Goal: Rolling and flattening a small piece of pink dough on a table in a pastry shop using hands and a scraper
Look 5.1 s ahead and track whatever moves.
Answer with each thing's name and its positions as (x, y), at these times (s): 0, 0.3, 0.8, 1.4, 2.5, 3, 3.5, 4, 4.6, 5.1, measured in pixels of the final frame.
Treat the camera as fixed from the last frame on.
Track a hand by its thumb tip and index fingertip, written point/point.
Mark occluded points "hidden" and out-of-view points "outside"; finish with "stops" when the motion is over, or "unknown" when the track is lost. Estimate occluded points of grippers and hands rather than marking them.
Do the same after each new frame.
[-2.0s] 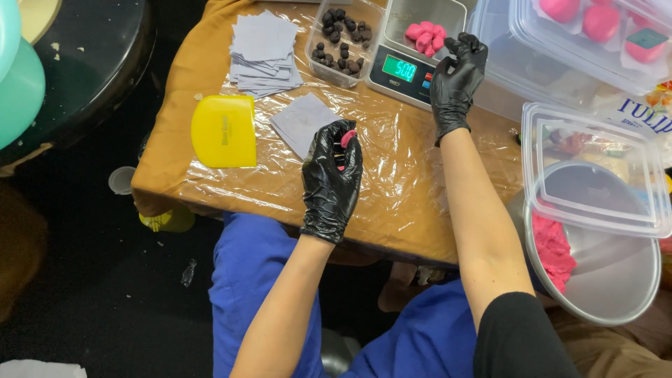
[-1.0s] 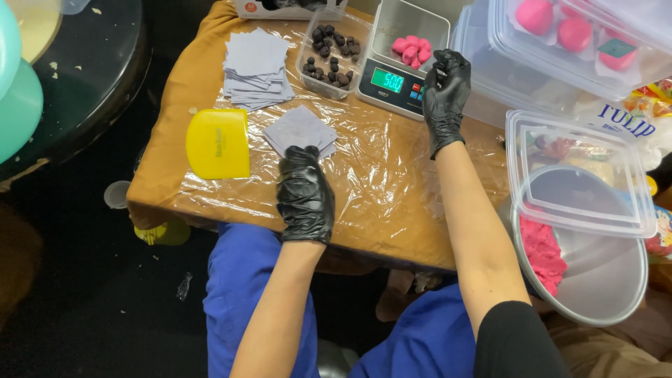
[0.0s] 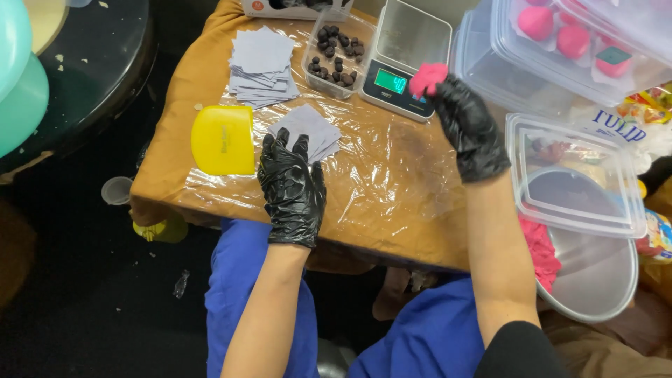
large pink dough portion: (428, 80) (393, 179) (382, 179) hidden (408, 186) (407, 188) (406, 194) (404, 191) (410, 184) (411, 188)
left hand: (315, 164)/(303, 133) (340, 176)/(339, 150) (366, 215)/(361, 174) (369, 231)/(363, 179) (368, 231)/(365, 179) (368, 230)/(365, 178) (363, 216)/(361, 178) (369, 198)/(373, 173) (372, 212)/(370, 170) (371, 216)/(365, 172)
right hand: (431, 86)/(423, 93) (391, 182)/(400, 154) (383, 183)/(373, 153) (377, 209)/(369, 179) (398, 193)/(410, 159) (398, 196)/(408, 162) (394, 206)/(401, 165) (396, 203)/(404, 164) (398, 189)/(417, 157) (400, 194)/(413, 158)

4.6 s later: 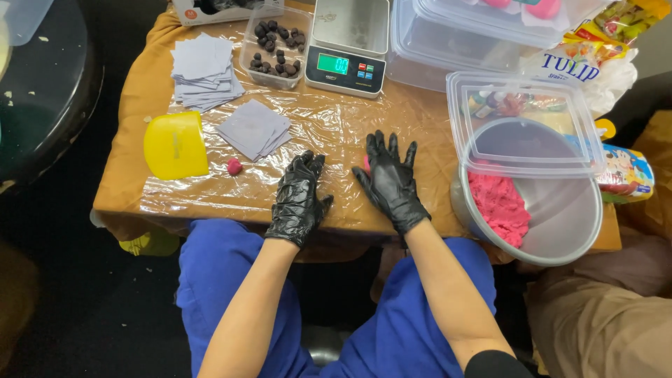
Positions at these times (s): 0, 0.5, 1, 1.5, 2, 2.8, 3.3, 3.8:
large pink dough portion: (368, 164) (367, 167) (359, 172) (356, 176) (352, 176) (337, 172) (348, 169) (341, 167)
right hand: (355, 171)/(369, 136) (356, 175)/(363, 138) (349, 183)/(349, 145) (352, 187)/(345, 156) (348, 176)/(345, 149) (337, 179)/(327, 153) (344, 163)/(345, 131) (327, 165)/(330, 138)

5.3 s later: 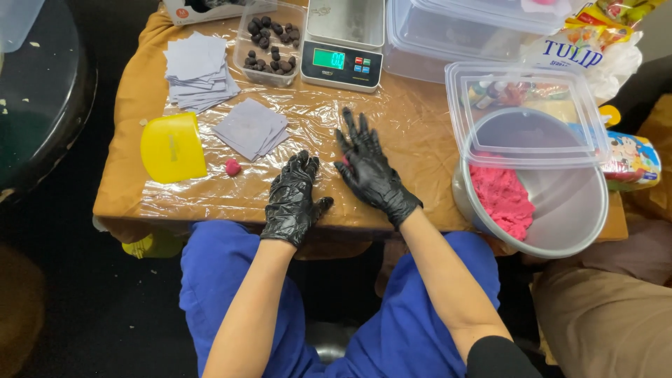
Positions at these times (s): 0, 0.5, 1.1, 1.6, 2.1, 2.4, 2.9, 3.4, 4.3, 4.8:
large pink dough portion: (345, 161) (346, 161) (351, 152) (356, 155) (360, 158) (363, 159) (361, 158) (359, 159) (350, 175) (351, 156)
right hand: (334, 161)/(333, 128) (342, 159)/(336, 132) (340, 180)/(330, 157) (339, 189)/(340, 159) (328, 185)/(333, 151) (350, 157)/(367, 132) (349, 158)/(359, 132) (347, 161)/(360, 133) (346, 192)/(339, 155) (336, 151)/(338, 118)

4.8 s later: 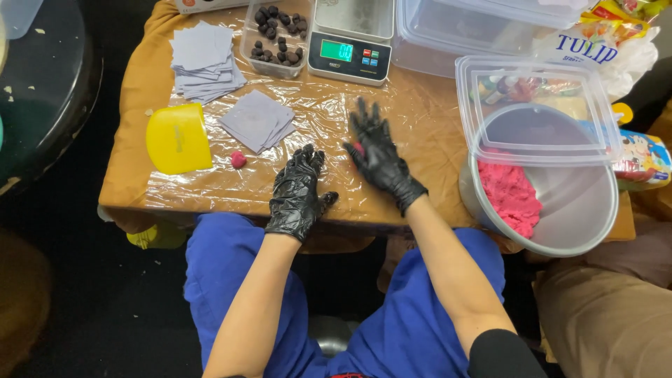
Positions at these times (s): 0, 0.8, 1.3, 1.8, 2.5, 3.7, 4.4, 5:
large pink dough portion: (358, 150) (364, 166) (365, 169) (370, 153) (359, 153) (345, 165) (361, 160) (352, 172)
right hand: (343, 144)/(346, 111) (353, 171)/(361, 138) (371, 147)/(372, 122) (355, 166)/(356, 132) (349, 145)/(360, 120) (335, 188)/(319, 159) (346, 156)/(360, 128) (342, 189)/(329, 155)

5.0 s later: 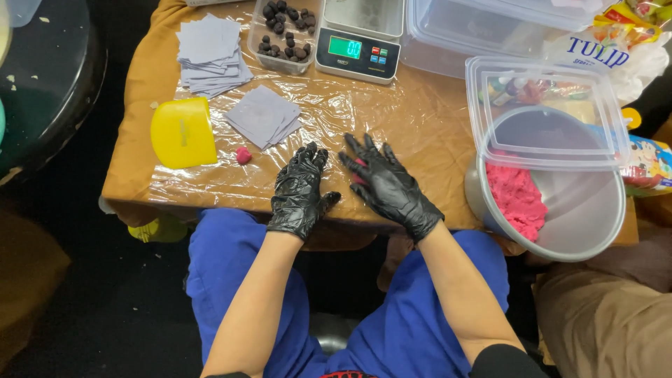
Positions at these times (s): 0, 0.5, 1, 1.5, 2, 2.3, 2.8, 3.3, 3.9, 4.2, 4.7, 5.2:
large pink dough portion: (359, 171) (361, 168) (363, 166) (368, 166) (373, 164) (369, 164) (363, 165) (360, 170) (360, 165) stops
left hand: (336, 197)/(324, 153) (335, 196)/(325, 154) (334, 196)/(324, 152) (334, 195)/(323, 153) (333, 197)/(323, 153) (336, 197)/(323, 154) (336, 198)/(324, 154) (335, 197)/(323, 153) (335, 198)/(323, 155) (332, 188)/(325, 155) (319, 171)/(327, 149) (320, 164)/(335, 146)
right hand: (349, 188)/(336, 153) (344, 175)/(337, 146) (359, 150)/(355, 121) (354, 171)/(347, 148) (360, 167)/(366, 140) (346, 186)/(331, 162) (362, 148)/(356, 124) (345, 189)/(354, 141) (340, 201)/(354, 149) (366, 174)/(364, 142) (356, 181)/(362, 142) (363, 183)/(367, 146)

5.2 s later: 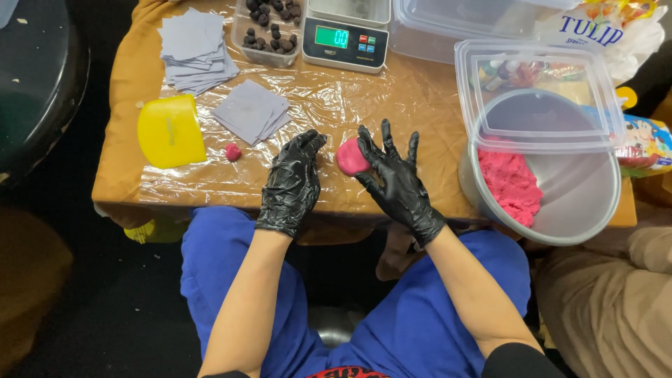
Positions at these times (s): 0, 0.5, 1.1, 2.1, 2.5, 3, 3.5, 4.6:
left hand: (310, 157)/(324, 138) (315, 156)/(326, 138) (315, 157)/(326, 140) (317, 157)/(324, 139) (341, 179)/(353, 148) (341, 189)/(356, 159) (307, 145)/(323, 125) (305, 147)/(320, 128)
right hand: (354, 174)/(357, 137) (342, 186)/(346, 143) (333, 172)/(343, 132) (349, 179)/(364, 135) (348, 200)/(355, 155) (366, 170)/(361, 142) (332, 200)/(341, 155) (330, 167)/(336, 130)

